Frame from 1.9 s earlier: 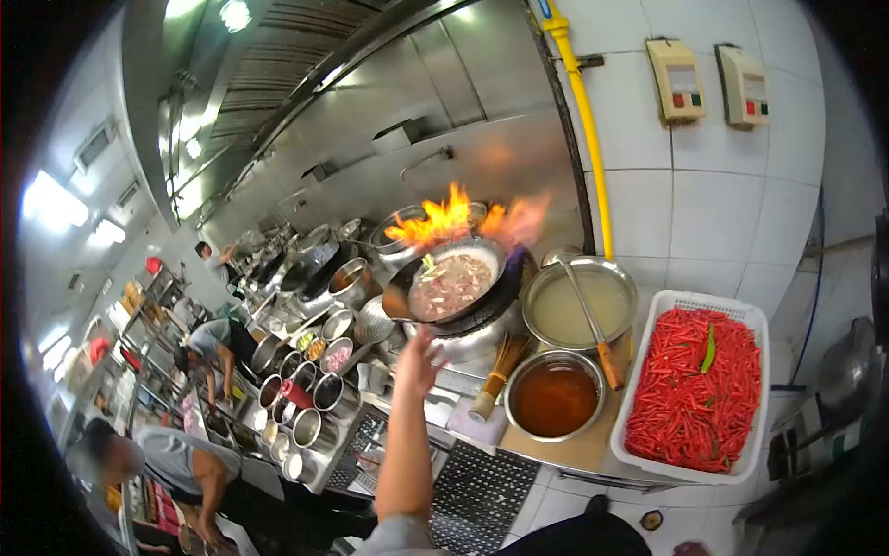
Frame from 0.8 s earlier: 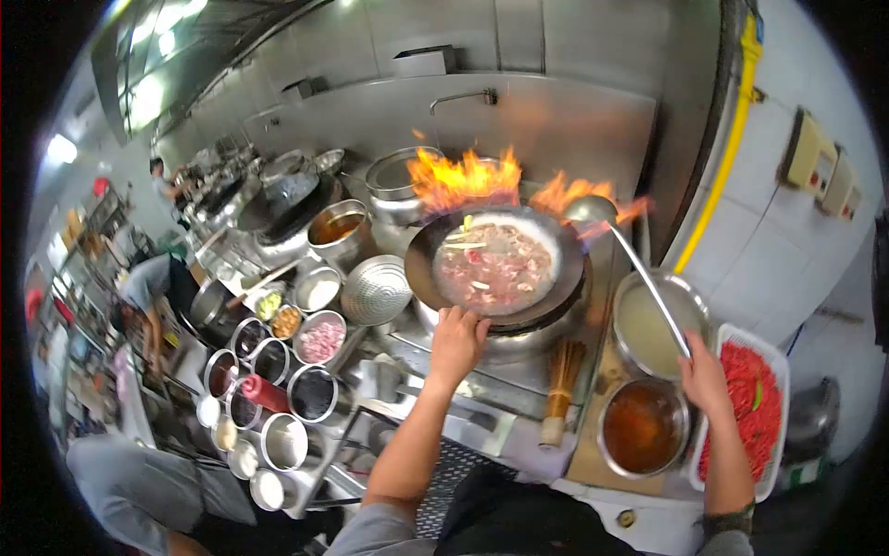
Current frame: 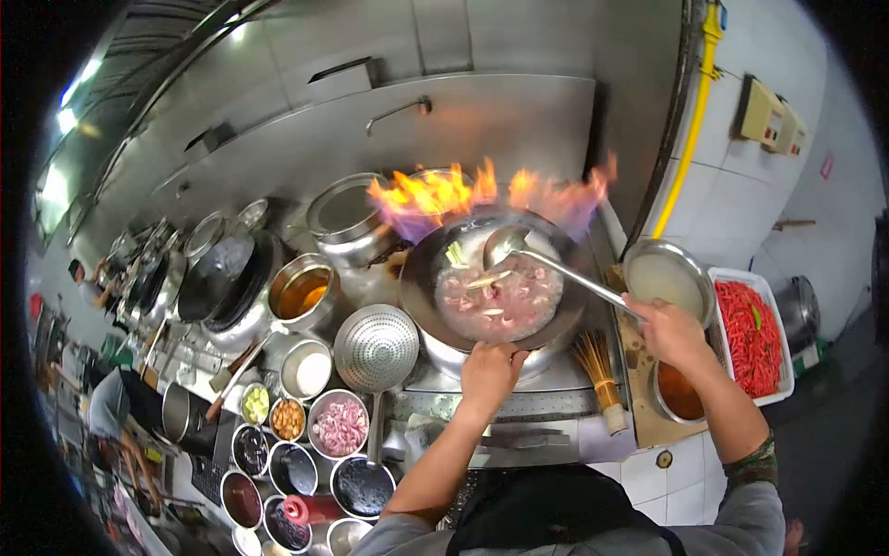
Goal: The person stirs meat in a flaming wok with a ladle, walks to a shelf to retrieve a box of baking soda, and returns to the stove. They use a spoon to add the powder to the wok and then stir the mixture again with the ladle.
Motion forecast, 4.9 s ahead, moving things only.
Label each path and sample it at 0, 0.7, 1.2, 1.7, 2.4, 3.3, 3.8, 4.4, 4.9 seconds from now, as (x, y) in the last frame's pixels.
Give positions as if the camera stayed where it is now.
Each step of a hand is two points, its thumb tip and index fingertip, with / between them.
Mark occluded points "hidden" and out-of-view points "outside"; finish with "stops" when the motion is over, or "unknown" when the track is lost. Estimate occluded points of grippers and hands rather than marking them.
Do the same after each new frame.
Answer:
long steel ladle with wooden handle: (572, 275) (559, 300) (591, 320) (557, 304) (572, 279) (563, 310) (539, 311) (556, 277) (588, 305)
left hand: (525, 355)/(516, 354) (525, 355)/(516, 357) (526, 354)/(518, 353) (529, 398)/(524, 369) (479, 423)/(474, 405) (489, 418)/(487, 403) (480, 423)/(479, 410) (453, 427)/(449, 415) (455, 419)/(451, 408)
right hand: (644, 323)/(626, 295) (631, 340)/(612, 316) (665, 367)/(649, 341) (618, 357)/(607, 328) (617, 343)/(612, 313) (624, 376)/(614, 343) (596, 369)/(585, 336) (623, 325)/(605, 296) (649, 374)/(641, 340)

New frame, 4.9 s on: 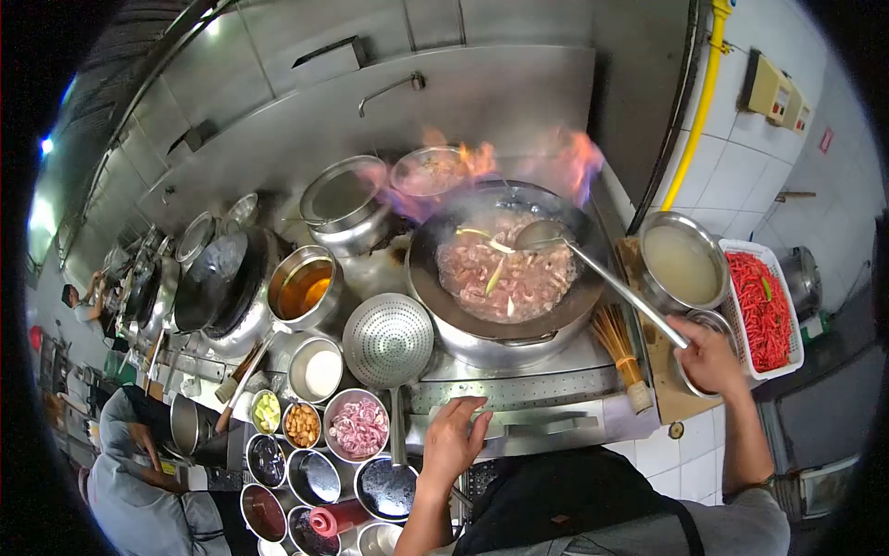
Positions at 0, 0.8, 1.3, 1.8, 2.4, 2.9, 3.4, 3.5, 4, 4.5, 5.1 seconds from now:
long steel ladle with wooden handle: (614, 284) (640, 253) (643, 258) (660, 243) (685, 223) (689, 252) hidden hidden hidden hidden hidden
left hand: (487, 415)/(481, 404) (553, 338)/(545, 336) (563, 337)/(552, 340) (567, 334)/(555, 337) (578, 401)/(561, 374) (595, 466)/(583, 450) outside outside unknown
right hand: (679, 354)/(670, 319) (671, 317)/(659, 287) (670, 306)/(657, 280) (685, 302)/(678, 275) (723, 286)/(717, 259) (734, 303)/(726, 282) (656, 416)/(649, 393) (584, 475)/(566, 458) outside outside unknown

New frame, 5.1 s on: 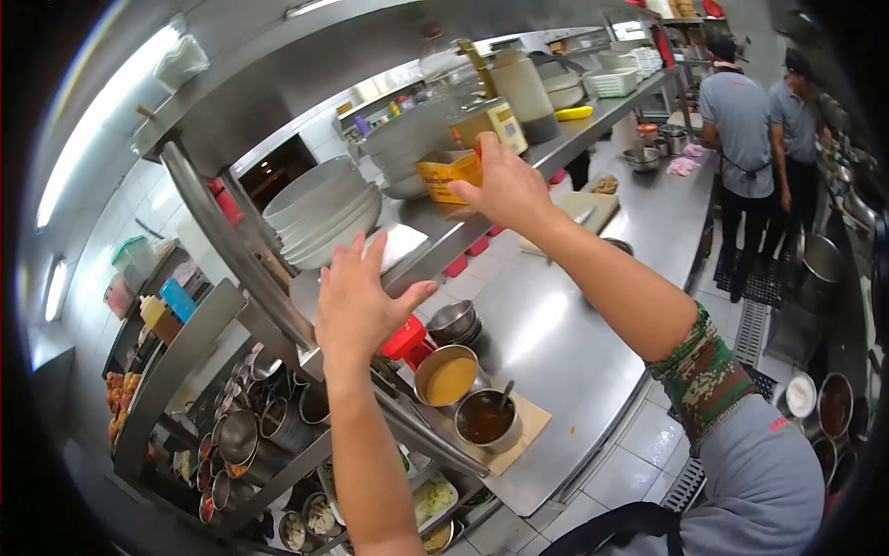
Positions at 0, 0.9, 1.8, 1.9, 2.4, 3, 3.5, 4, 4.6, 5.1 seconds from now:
yellow-orange baking soda box: (451, 177) (608, 505) outside hidden hidden hidden hidden hidden hidden hidden
left hand: (429, 287)/(378, 236) (457, 414)/(421, 325) outside unknown
right hand: (463, 183)/(488, 139) (647, 541)/(677, 471) unknown

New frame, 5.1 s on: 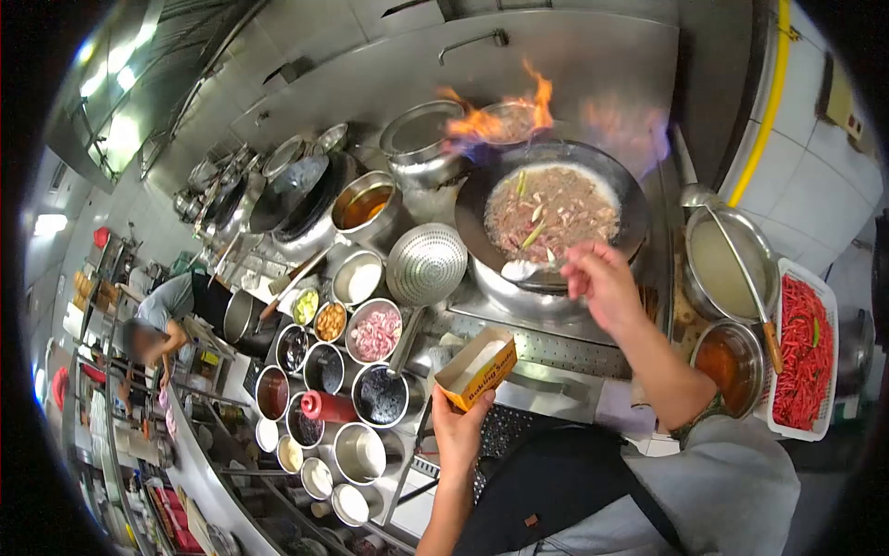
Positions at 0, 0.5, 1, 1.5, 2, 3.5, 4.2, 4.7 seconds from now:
yellow-orange baking soda box: (476, 370) (464, 396) (484, 378) (476, 370) (471, 389) outside hidden hidden
small metal spoon: (542, 267) (545, 243) (519, 335) (543, 282) (541, 250) hidden hidden hidden
left hand: (492, 393)/(462, 372) (481, 416)/(446, 394) (490, 402)/(457, 375) (493, 390)/(460, 372) (489, 409)/(451, 390) unknown
right hand: (573, 251)/(568, 256) (577, 234)/(573, 231) (534, 329)/(532, 326) (559, 289)/(555, 292) (572, 239)/(568, 236) outside unknown

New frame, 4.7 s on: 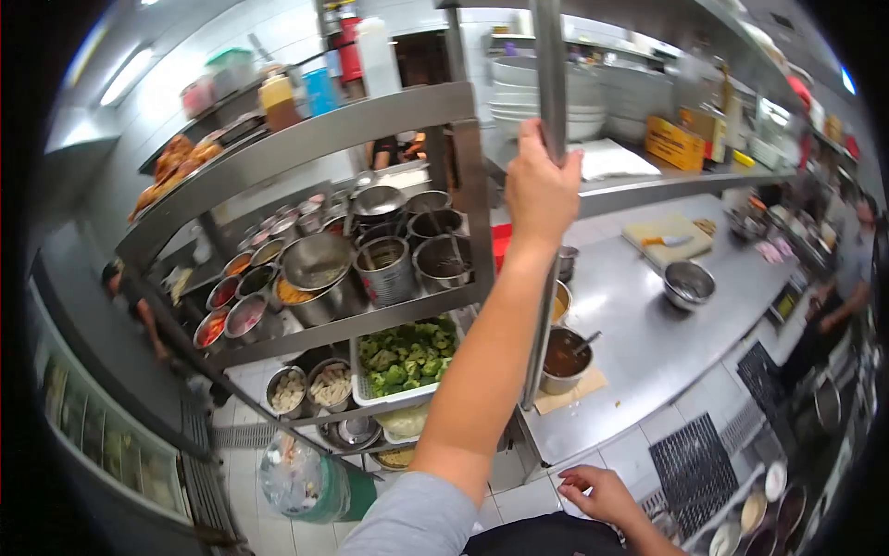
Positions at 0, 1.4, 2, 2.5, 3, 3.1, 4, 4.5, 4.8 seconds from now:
left hand: (580, 150)/(541, 124) outside unknown

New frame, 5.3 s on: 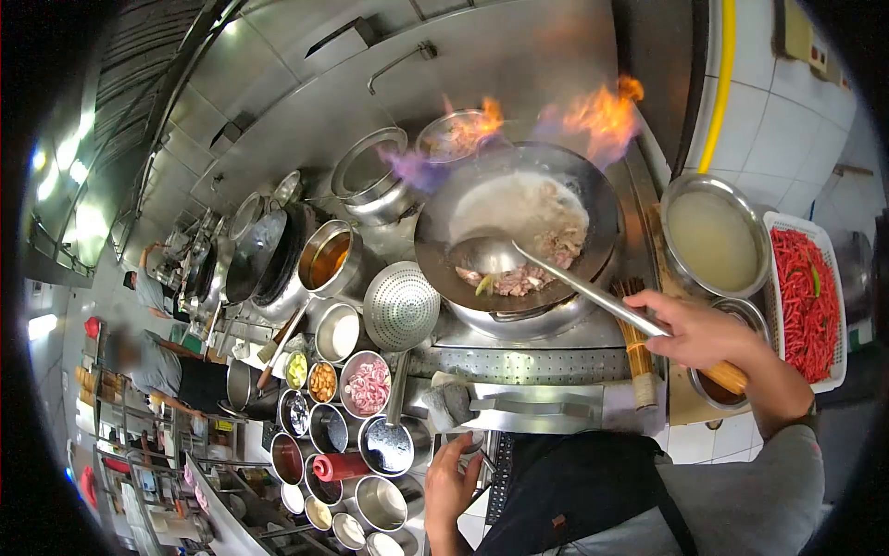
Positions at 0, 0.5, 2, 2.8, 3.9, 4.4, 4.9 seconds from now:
long steel ladle with wooden handle: (586, 289) (546, 247) (564, 303) (587, 281) (610, 218) hidden hidden
left hand: (478, 457)/(468, 440) (496, 474)/(486, 457) (493, 488)/(494, 503) (529, 464)/(519, 479) (514, 517)/(519, 519) (526, 489)/(526, 490) unknown
right hand: (652, 346)/(634, 306) (625, 270)/(587, 249) (598, 309)/(592, 300) (627, 328)/(612, 291) (677, 279)/(666, 241) (752, 249)/(751, 220) unknown

